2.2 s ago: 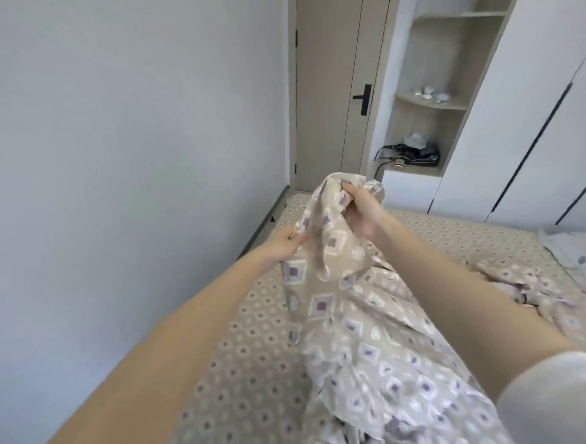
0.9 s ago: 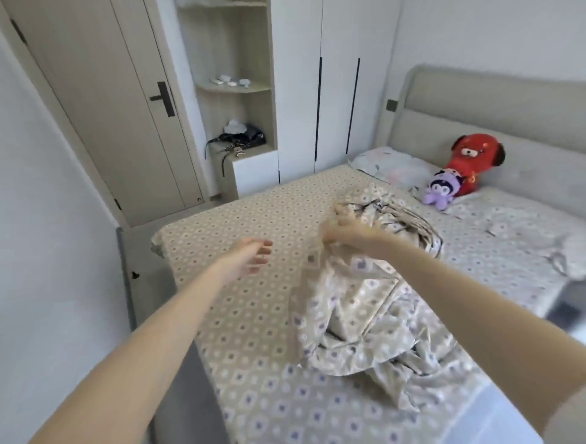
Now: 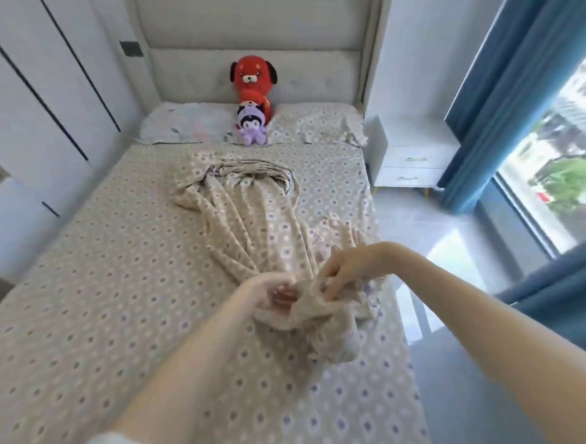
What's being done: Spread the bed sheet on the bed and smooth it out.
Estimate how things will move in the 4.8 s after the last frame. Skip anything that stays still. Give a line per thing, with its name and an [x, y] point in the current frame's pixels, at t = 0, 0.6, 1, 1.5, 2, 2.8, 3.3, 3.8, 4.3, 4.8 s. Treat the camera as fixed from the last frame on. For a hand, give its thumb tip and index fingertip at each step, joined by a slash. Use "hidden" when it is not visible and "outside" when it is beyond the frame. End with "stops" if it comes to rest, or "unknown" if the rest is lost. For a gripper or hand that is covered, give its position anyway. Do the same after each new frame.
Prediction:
beige diamond-patterned bed sheet: [275, 243] [261, 245] [208, 240] [159, 244] [108, 249] [35, 273] outside outside outside outside
left hand: [292, 293]/[294, 293] [227, 255]/[226, 259] [175, 265]/[171, 261] [126, 249]/[109, 254] [72, 292]/[79, 290] outside outside outside outside outside
right hand: [327, 299]/[321, 298] [296, 302]/[305, 295] [232, 276]/[236, 289] [179, 333]/[204, 325] [96, 338]/[129, 355] [11, 402]/outside outside outside outside outside

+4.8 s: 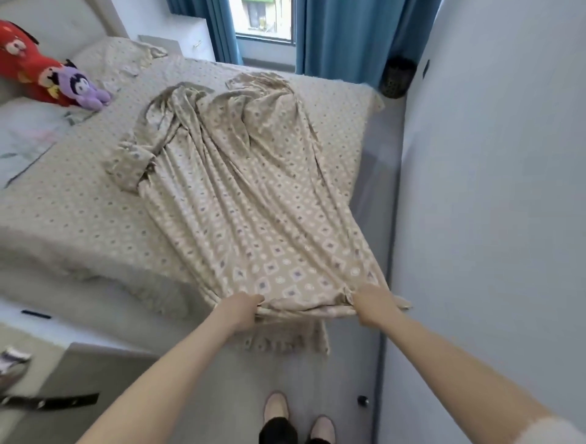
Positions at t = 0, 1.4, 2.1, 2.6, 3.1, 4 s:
beige diamond-patterned bed sheet: [247, 192] [257, 217] [253, 201] [253, 201] [253, 201] [255, 183]
left hand: [255, 315]/[260, 297] [276, 395]/[283, 380] [220, 290]/[226, 282] [110, 248]/[117, 245] [60, 177]/[68, 178] [116, 181]/[121, 178]
right hand: [366, 305]/[361, 305] [368, 401]/[363, 394] [326, 308]/[316, 298] [226, 236]/[225, 235] [156, 169]/[156, 173] [143, 154]/[144, 155]

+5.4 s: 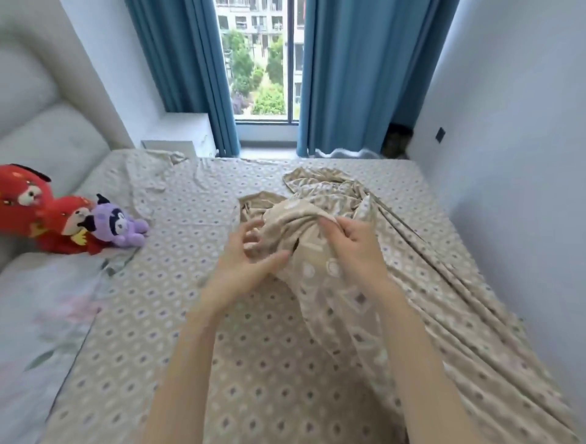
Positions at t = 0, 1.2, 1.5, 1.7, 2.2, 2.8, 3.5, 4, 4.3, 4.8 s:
beige diamond-patterned bed sheet: [403, 270] [415, 280] [369, 273] [370, 275] [337, 272] [346, 260] [360, 266] [363, 278] [365, 281] [379, 284]
left hand: [288, 251]/[270, 222] [258, 203]/[253, 168] [314, 309]/[297, 251] [296, 281]/[285, 260] [257, 164]/[259, 174] [275, 174]/[249, 173] [295, 250]/[301, 254] [270, 229]/[263, 242] [280, 270]/[263, 286] [314, 210]/[329, 231]
right hand: [318, 214]/[335, 243] [341, 189]/[333, 210] [363, 183]/[330, 186] [358, 203]/[330, 204] [336, 231]/[349, 221] [344, 194]/[332, 191] [359, 184]/[339, 183] [386, 190]/[378, 187] [345, 203]/[333, 200] [390, 246]/[402, 255]

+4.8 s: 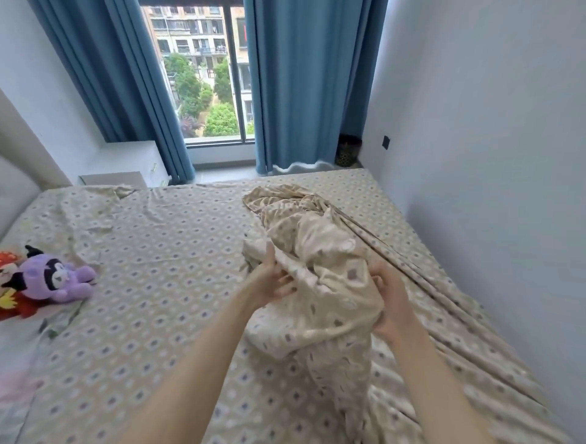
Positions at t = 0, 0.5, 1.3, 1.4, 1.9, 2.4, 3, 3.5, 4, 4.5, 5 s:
beige diamond-patterned bed sheet: [353, 298] [367, 279] [329, 292] [332, 293] [329, 295] [281, 304] [229, 315] [213, 327] [157, 351] [89, 415] [85, 417]
left hand: [277, 240]/[296, 259] [298, 231]/[296, 235] [275, 183]/[290, 189] [268, 184]/[283, 192] [249, 202]/[239, 207] [221, 206]/[232, 208] [169, 259]/[178, 262] [132, 263]/[147, 263] [70, 321]/[89, 326] outside/[4, 427] outside
right hand: [356, 273]/[369, 281] [337, 300]/[349, 302] [300, 237]/[298, 202] [281, 244]/[275, 221] [301, 215]/[313, 215] [265, 230]/[250, 267] [205, 357]/[231, 347] [209, 414]/[223, 420] outside outside outside

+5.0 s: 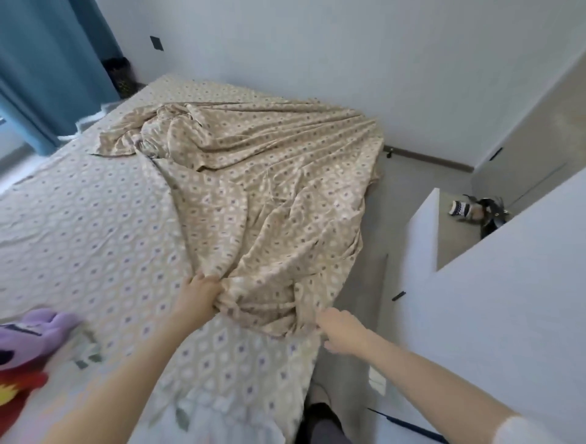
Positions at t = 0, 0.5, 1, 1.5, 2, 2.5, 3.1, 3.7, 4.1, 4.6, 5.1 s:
beige diamond-patterned bed sheet: [266, 192] [251, 196] [259, 195] [274, 199] [262, 181] [255, 194] [266, 214] [261, 241] [254, 241] [248, 235] [247, 243]
left hand: [222, 299]/[223, 294] [189, 274]/[193, 284] [184, 288]/[202, 270] [220, 312]/[234, 286] [199, 236]/[208, 229] [193, 237]/[195, 234] [231, 290]/[236, 257] [205, 362]/[242, 348] [223, 370]/[243, 335] [226, 358]/[240, 342] [224, 337]/[236, 327]
right hand: [331, 335]/[320, 323] [303, 326]/[302, 320] [326, 325]/[328, 314] [349, 322]/[350, 308] [402, 301]/[429, 259] [459, 269]/[449, 256] [406, 336]/[406, 314] [360, 402]/[357, 413] [335, 431]/[334, 407] [267, 376]/[269, 374] [316, 383]/[332, 369]

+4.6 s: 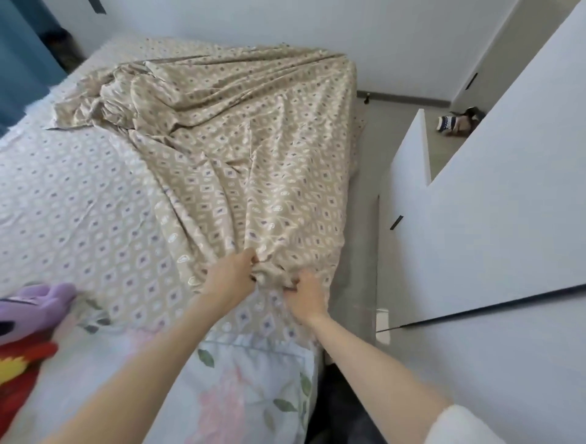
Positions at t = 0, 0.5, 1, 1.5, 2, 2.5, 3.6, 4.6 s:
beige diamond-patterned bed sheet: [243, 146] [244, 148] [255, 157] [253, 179] [260, 216] [264, 239] [256, 242] [257, 252]
left hand: [242, 272]/[253, 257] [236, 251]/[246, 242] [267, 286]/[274, 261] [255, 315]/[283, 293] [257, 339]/[280, 321] [255, 346]/[276, 325] [251, 364]/[265, 362] [248, 360]/[265, 343]
right hand: [286, 288]/[287, 287] [337, 275]/[350, 261] [394, 277]/[381, 255] [367, 336]/[355, 302] [355, 352]/[348, 319] [338, 347]/[325, 328] [316, 404]/[309, 383] [334, 385]/[325, 372]

